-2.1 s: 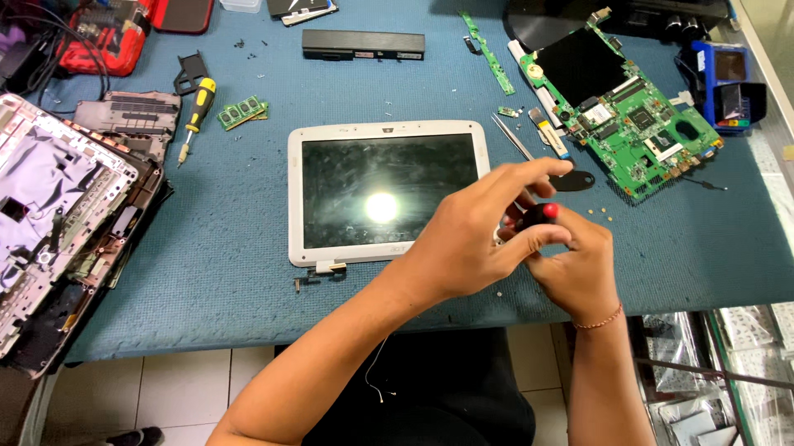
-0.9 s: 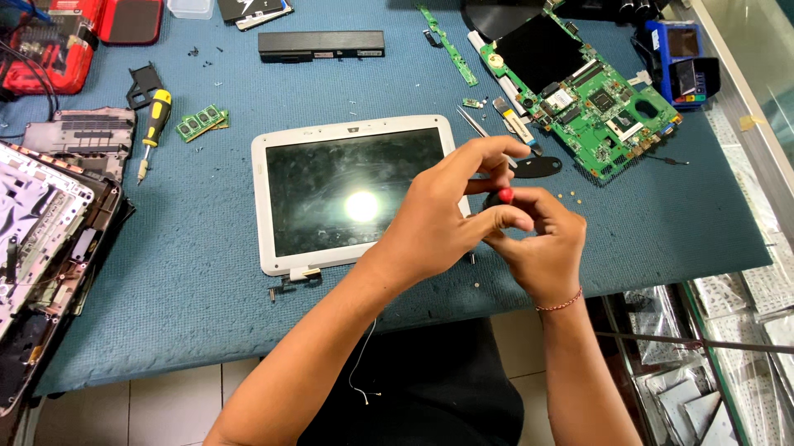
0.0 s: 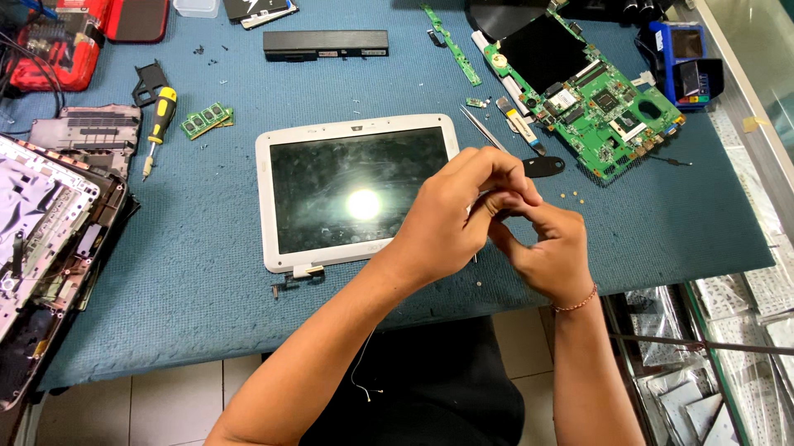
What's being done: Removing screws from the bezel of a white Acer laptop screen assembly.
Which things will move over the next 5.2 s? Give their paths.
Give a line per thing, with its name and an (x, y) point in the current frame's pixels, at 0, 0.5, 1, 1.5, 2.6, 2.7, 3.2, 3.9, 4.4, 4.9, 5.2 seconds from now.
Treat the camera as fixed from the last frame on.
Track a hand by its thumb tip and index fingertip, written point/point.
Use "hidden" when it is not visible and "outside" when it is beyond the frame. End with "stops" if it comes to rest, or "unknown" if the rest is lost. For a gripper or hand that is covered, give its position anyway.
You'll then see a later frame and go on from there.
red and black screwdriver: (501, 208) (511, 209) (509, 212) (523, 193) (372, 105) (367, 108) (357, 112) (334, 113) (268, 78) (255, 90) (247, 92)
left hand: (502, 194)/(524, 192) (522, 209)/(506, 202) (534, 216)/(522, 192) (435, 200)/(453, 182) (276, 122)/(284, 127) (281, 124)/(285, 129) (292, 134)/(291, 137) (306, 143)/(303, 135) (248, 139)/(252, 133) (249, 147)/(253, 146) (208, 101)/(215, 94)
right hand: (493, 223)/(493, 208) (488, 228)/(503, 223) (503, 225)/(515, 215) (500, 194)/(509, 177) (362, 100)/(378, 96) (364, 101)/(380, 98) (350, 106)/(371, 103) (321, 115)/(347, 104) (257, 92)/(265, 69) (246, 105)/(250, 84) (227, 109)/(246, 88)

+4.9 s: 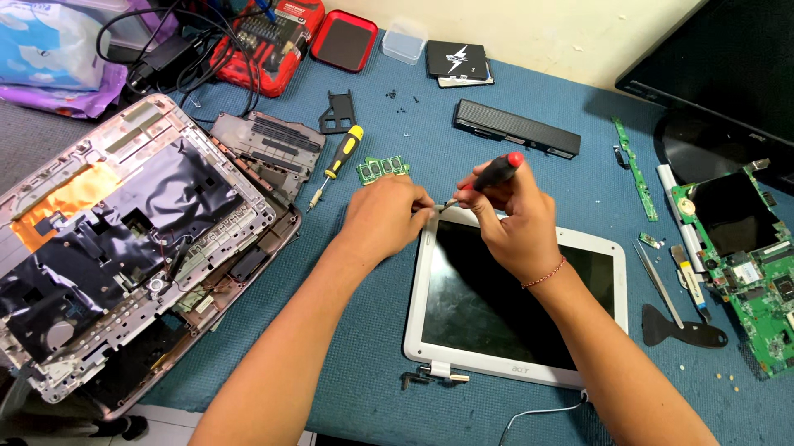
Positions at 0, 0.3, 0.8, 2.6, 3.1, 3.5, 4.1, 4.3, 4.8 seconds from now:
red and black screwdriver: (484, 181) (476, 180) (489, 176) (471, 161) (473, 156) (476, 161) (475, 165) stops
left hand: (425, 214)/(426, 211) (434, 176)/(439, 170) (514, 171)/(513, 164) (491, 134)/(529, 109) (478, 133)/(527, 110) (477, 143)/(529, 135) (485, 140)/(539, 127) (496, 150)/(523, 113) (481, 145)/(523, 152)
right hand: (466, 190)/(481, 174) (445, 188)/(477, 177) (457, 194)/(480, 164) (755, 370)/(748, 307) (457, 176)/(455, 166) (462, 181)/(465, 149) (470, 183)/(470, 158) (454, 178)/(488, 172) (448, 190)/(472, 165)

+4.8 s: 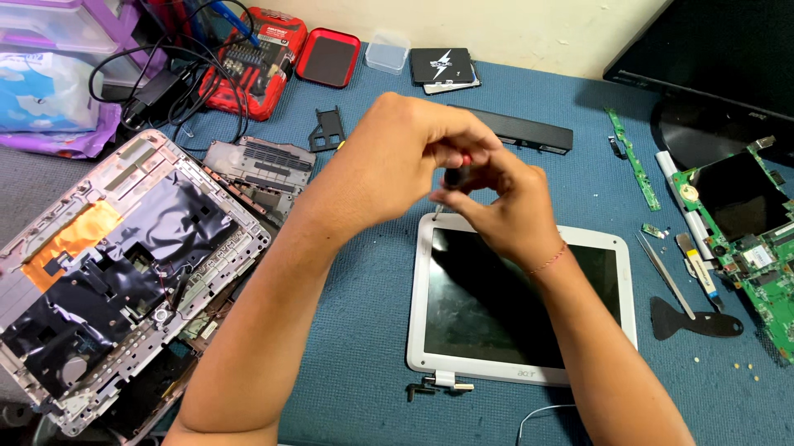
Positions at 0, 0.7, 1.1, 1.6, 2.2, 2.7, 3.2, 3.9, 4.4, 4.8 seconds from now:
red and black screwdriver: (453, 177) (397, 236) (406, 237) (413, 233) (411, 234) (408, 237) (426, 208) (627, 133) (632, 151) (688, 136)
left hand: (458, 154)/(498, 158) (346, 137)/(373, 93) (337, 128)/(362, 84) (350, 127)/(378, 84) (348, 138)/(375, 97) (352, 136)/(380, 98) (351, 129)/(381, 88) (478, 106)/(484, 96) (479, 117)/(489, 106) (501, 213)/(506, 134)
right hand: (434, 198)/(455, 172) (375, 241)/(379, 227) (382, 242)/(400, 243) (381, 238)/(399, 241) (384, 239)/(395, 239) (381, 243)/(388, 239) (409, 215)/(414, 202) (650, 149)/(652, 129) (643, 168)/(658, 143) (724, 135)/(670, 124)

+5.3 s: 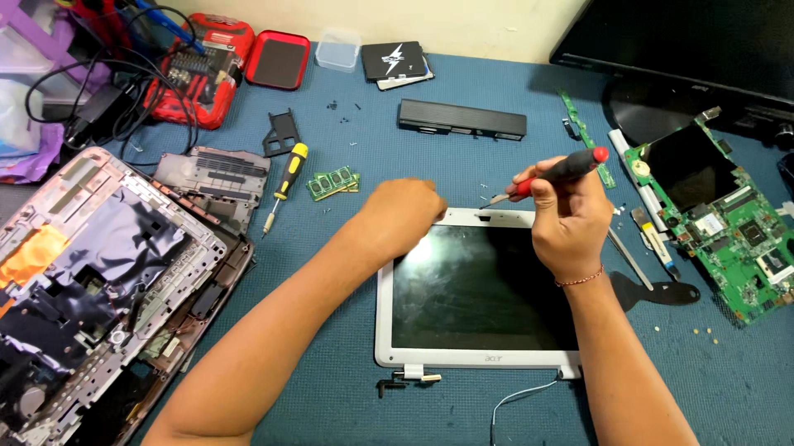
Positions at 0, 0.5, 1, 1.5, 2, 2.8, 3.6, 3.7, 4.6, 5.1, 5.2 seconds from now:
red and black screwdriver: (546, 180) (582, 177) (574, 177) (575, 179) (573, 180) (581, 182) (589, 176) (586, 181) (582, 170) (587, 173) (586, 177)
left hand: (422, 225)/(427, 218) (419, 220)/(418, 230) (419, 220)/(418, 231) (450, 234)/(456, 206) (619, 179)/(615, 169) (574, 166)/(650, 135) (621, 173)/(651, 119) (604, 160)/(642, 132) (597, 169)/(636, 118) (625, 186)/(635, 103) (612, 181)/(640, 118)
right hand: (537, 180)/(540, 168) (572, 176)/(574, 169) (563, 176)/(565, 170) (566, 189)/(557, 172) (545, 204)/(555, 175) (554, 209)/(558, 185) (556, 194)/(556, 147) (557, 202)/(549, 167) (553, 189)/(589, 192) (558, 195)/(597, 195) (543, 201)/(577, 188)

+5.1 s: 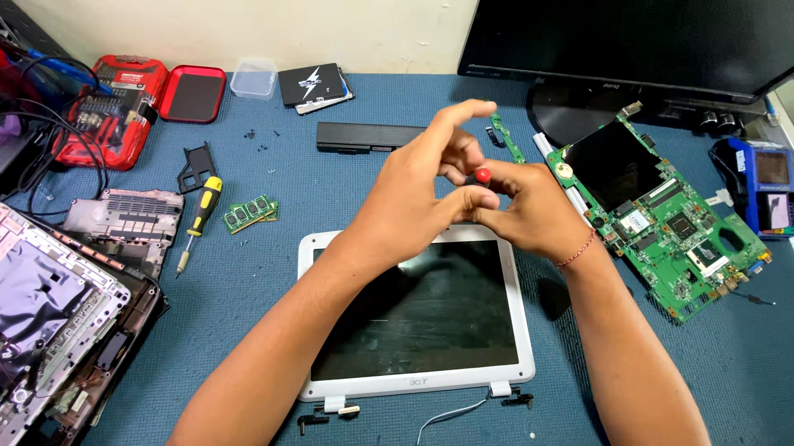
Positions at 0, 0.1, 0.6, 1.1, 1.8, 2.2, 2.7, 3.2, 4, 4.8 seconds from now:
red and black screwdriver: (475, 186) (475, 190) (465, 185) (548, 142) (600, 134) (593, 141) (603, 135) (438, 186) (405, 207) (379, 200)
left hand: (500, 198)/(492, 115) (487, 194)/(498, 130) (462, 175)/(482, 131) (461, 168)/(463, 162) (443, 120)/(453, 114) (444, 121)/(453, 113) (453, 134)/(462, 126) (387, 150)/(381, 65) (410, 189)/(390, 186) (387, 203)/(397, 181)
right hand: (463, 208)/(496, 205) (451, 214)/(478, 199) (457, 203)/(455, 190) (537, 137)/(543, 125) (606, 125)/(622, 121) (592, 135)/(615, 134) (608, 127)/(623, 118) (424, 192)/(435, 172) (390, 215)/(403, 206) (373, 214)/(386, 199)

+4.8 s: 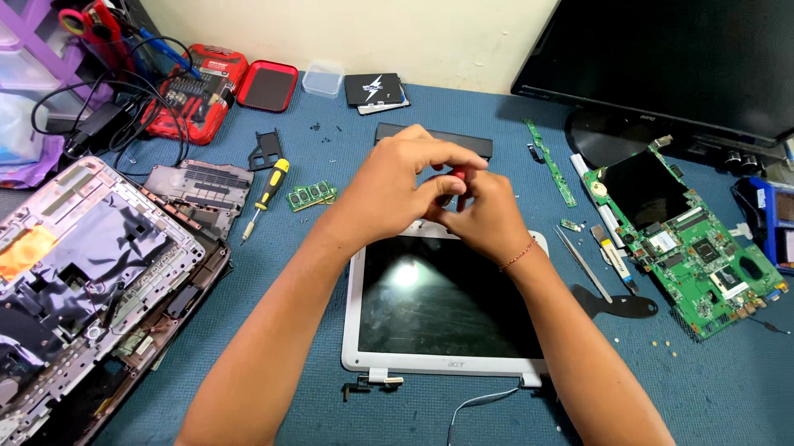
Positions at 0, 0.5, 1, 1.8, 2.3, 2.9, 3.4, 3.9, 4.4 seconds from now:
red and black screwdriver: (448, 190) (439, 186) (456, 193) (443, 189) (438, 186) (440, 188) (550, 178) (566, 220) (539, 214)
left hand: (465, 187)/(478, 169) (468, 180)/(474, 123) (482, 207)/(481, 147) (462, 169)/(483, 149) (455, 160)/(475, 162) (453, 166)/(474, 157) (402, 239)/(399, 216) (401, 221)/(403, 225) (401, 222)/(407, 224)
right hand: (431, 206)/(447, 193) (422, 205)/(441, 178) (430, 209)/(445, 209) (429, 204)/(441, 181) (434, 201)/(438, 185) (426, 202)/(437, 182) (544, 167)/(541, 156) (526, 231)/(554, 231) (503, 239)/(534, 229)

